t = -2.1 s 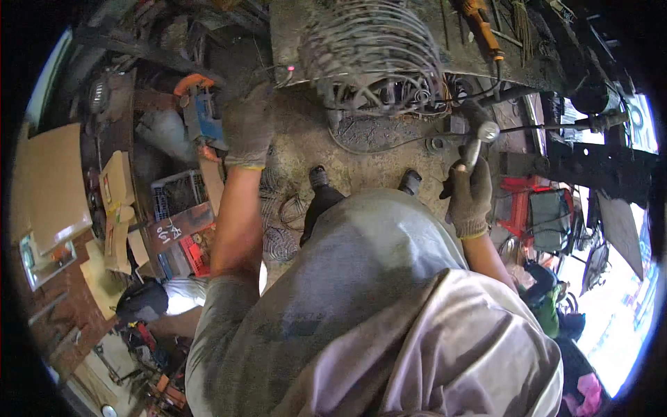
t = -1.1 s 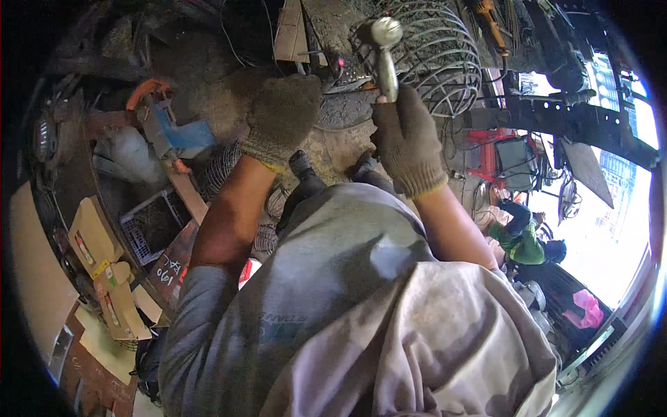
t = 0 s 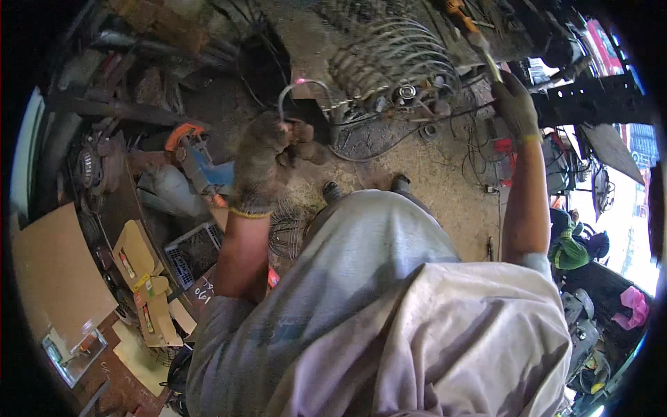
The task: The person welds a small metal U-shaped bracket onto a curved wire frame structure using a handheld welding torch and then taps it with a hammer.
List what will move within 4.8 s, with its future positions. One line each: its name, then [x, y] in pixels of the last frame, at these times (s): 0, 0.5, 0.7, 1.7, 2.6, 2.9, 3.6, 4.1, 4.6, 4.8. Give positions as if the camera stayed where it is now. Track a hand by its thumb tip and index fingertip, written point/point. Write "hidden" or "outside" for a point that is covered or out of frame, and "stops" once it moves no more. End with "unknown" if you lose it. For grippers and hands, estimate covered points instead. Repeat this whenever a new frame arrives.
small U-shaped metal bracket: [302, 82] [359, 110] [392, 131] [412, 101] [301, 44] [310, 43] stops
hammer with steel handle: [488, 57] [459, 56] [454, 53] [486, 80] [447, 47] [507, 50] [328, 37] [313, 37] [304, 37] [305, 35]
left hand: [278, 131]/[285, 128] [349, 159]/[346, 152] [393, 175]/[388, 169] [404, 136]/[406, 136] [280, 59]/[276, 56] [287, 62]/[288, 58] [290, 55]/[290, 54] [295, 55]/[294, 60] stops
right hand: [494, 80]/[498, 72] [466, 68]/[466, 57] [464, 64]/[462, 52] [438, 131]/[429, 128] [462, 64]/[462, 54] [508, 77]/[506, 78] [333, 69]/[340, 67] [320, 68]/[325, 71] [310, 64]/[318, 66] [309, 65]/[318, 69]

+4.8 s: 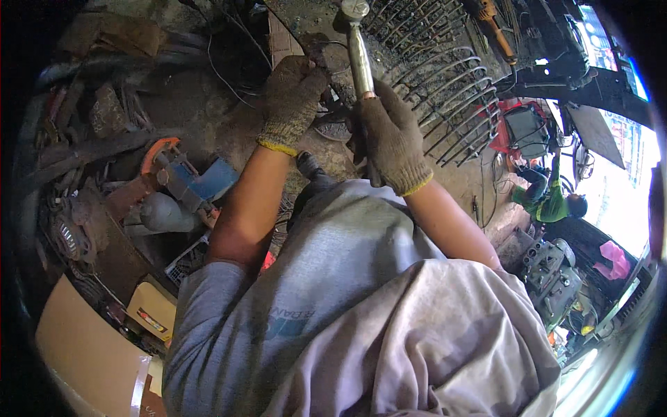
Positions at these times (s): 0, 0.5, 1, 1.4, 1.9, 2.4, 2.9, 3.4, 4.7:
small U-shaped metal bracket: [343, 48] [348, 53] [341, 46] [388, 62] [503, 151] [483, 160] [461, 130] [446, 119] [410, 97]
hammer with steel handle: [360, 58] [408, 54] [540, 85] [469, 46] [511, 92] stops
left hand: [325, 73]/[313, 72] [332, 77]/[319, 63] [331, 76]/[333, 66] [374, 133]/[367, 125] [487, 196]/[482, 194] [465, 206]/[461, 198] [454, 162]/[449, 159] [442, 153]/[435, 148] [406, 151]/[392, 136]
right hand: [363, 98]/[359, 92] [422, 97]/[406, 91] [541, 115]/[545, 102] [486, 72]/[487, 55] [532, 157]/[515, 142] [491, 187]/[478, 184] [482, 151]/[463, 149] [475, 157]/[464, 163] [468, 161]/[456, 163]

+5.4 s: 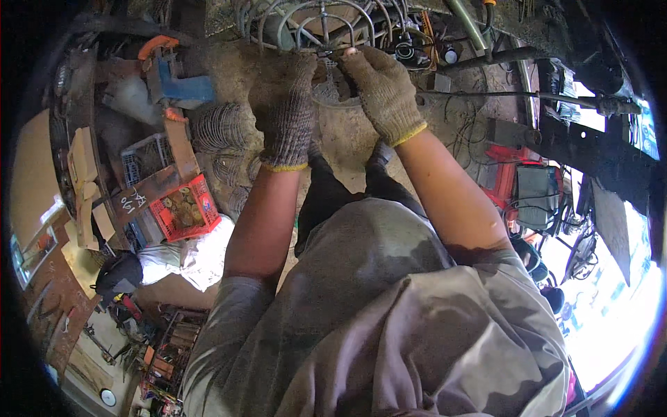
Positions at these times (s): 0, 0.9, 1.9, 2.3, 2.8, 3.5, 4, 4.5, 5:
small U-shaped metal bracket: [324, 18] [325, 21] [322, 25] [326, 25] [323, 26] [299, 37] [304, 30] [308, 18] [335, 33]
handheld torch tool with black cable: [615, 105] [615, 105] [615, 105] [615, 105] [615, 105] [615, 105] [621, 108] [638, 163] [588, 170]
left hand: [309, 64]/[291, 57] [291, 69]/[291, 68] [293, 68]/[293, 64] [305, 77]/[293, 62] [305, 71]/[299, 59] [271, 67]/[283, 56] [285, 65]/[289, 50] [293, 57]/[298, 51] [311, 72]/[318, 68]
right hand: [345, 55]/[345, 60] [373, 93]/[362, 85] [418, 148]/[406, 153] [423, 146]/[410, 151] [451, 128]/[436, 131] [586, 116]/[587, 113] [601, 95]/[596, 97] [626, 154]/[616, 138] [569, 154]/[562, 144]

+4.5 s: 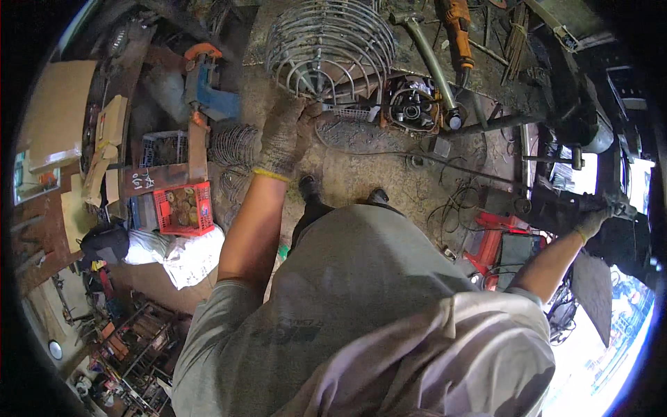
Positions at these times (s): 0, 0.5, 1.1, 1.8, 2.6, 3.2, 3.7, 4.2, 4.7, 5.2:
small U-shaped metal bracket: [315, 71] [332, 87] [373, 112] [379, 131] [378, 137] [362, 128] [344, 117] [356, 116] [374, 126] [371, 128]
handheld torch tool with black cable: [615, 208] [533, 202] [434, 135] [429, 140] [419, 134] [409, 135] [447, 140] [437, 132] [412, 121] [410, 119]
left hand: [298, 100]/[302, 96] [308, 115]/[315, 112] [344, 138]/[354, 138] [342, 151]/[351, 148] [380, 170]/[376, 155] [359, 146]/[354, 140] [341, 142]/[340, 141] [320, 137]/[328, 127] [345, 146]/[351, 133] [348, 154]/[345, 154]
right hand: [605, 205]/[596, 192] [530, 202]/[523, 193] [434, 151]/[414, 132] [408, 154]/[405, 138] [386, 144]/[391, 138] [391, 144]/[392, 137] [437, 141]/[426, 137] [427, 141]/[414, 138] [403, 132]/[390, 134] [401, 131]/[386, 134]

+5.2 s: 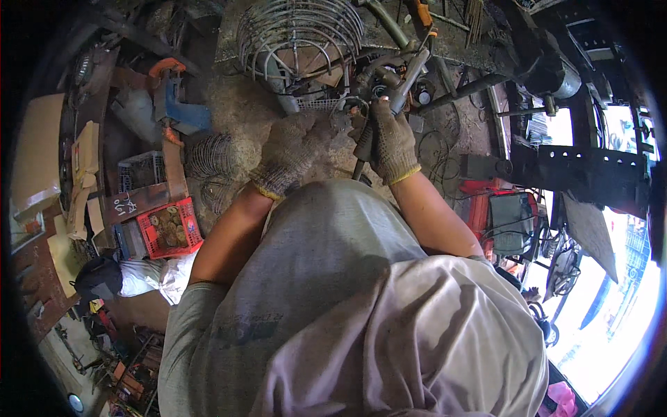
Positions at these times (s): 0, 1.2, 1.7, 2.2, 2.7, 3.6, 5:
small U-shaped metal bracket: [352, 98] [299, 57] [305, 58] [300, 62] [297, 64] [319, 119] [220, 85]
handheld torch tool with black cable: [390, 81] [398, 101] [396, 100] [401, 102] [402, 100] [423, 109] [434, 136]
left hand: [334, 126]/[330, 128] [285, 86]/[286, 90] [286, 85]/[284, 82] [283, 82]/[277, 78] [280, 81]/[279, 77] [308, 142]/[313, 137] [194, 102]/[198, 107]
right hand: [381, 99]/[367, 106] [411, 124]/[400, 126] [406, 124]/[397, 126] [410, 123]/[399, 126] [410, 124]/[399, 125] [408, 121]/[396, 126] [419, 136]/[410, 140]

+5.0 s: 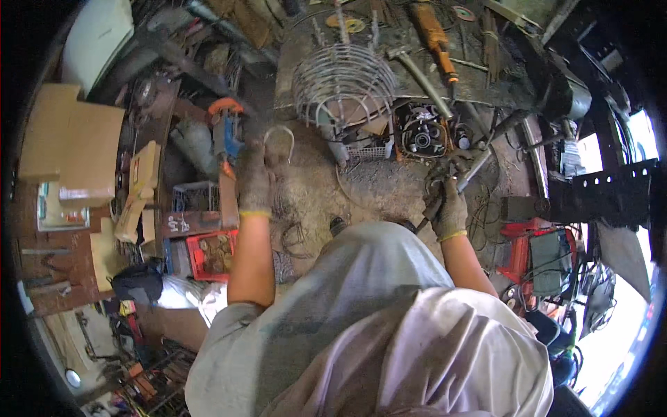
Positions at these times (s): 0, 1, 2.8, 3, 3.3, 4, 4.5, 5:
small U-shaped metal bracket: [279, 129] hidden [286, 72] [307, 74] [308, 76] [298, 39] hidden hidden
handheld torch tool with black cable: [454, 171] [440, 187] [469, 27] [469, 27] [469, 27] hidden hidden hidden
left hand: [258, 141]/[261, 146] [279, 74]/[272, 76] [270, 73]/[270, 75] [289, 75]/[290, 75] [289, 77]/[291, 72] [293, 28]/[299, 27] [269, 43]/[276, 38] outside
right hand: [450, 176]/[443, 181] [487, 225]/[476, 222] [483, 216]/[491, 214] [432, 247]/[420, 255] [396, 257]/[386, 257] [351, 228]/[342, 224] [308, 205]/[307, 210] [284, 183]/[291, 187]

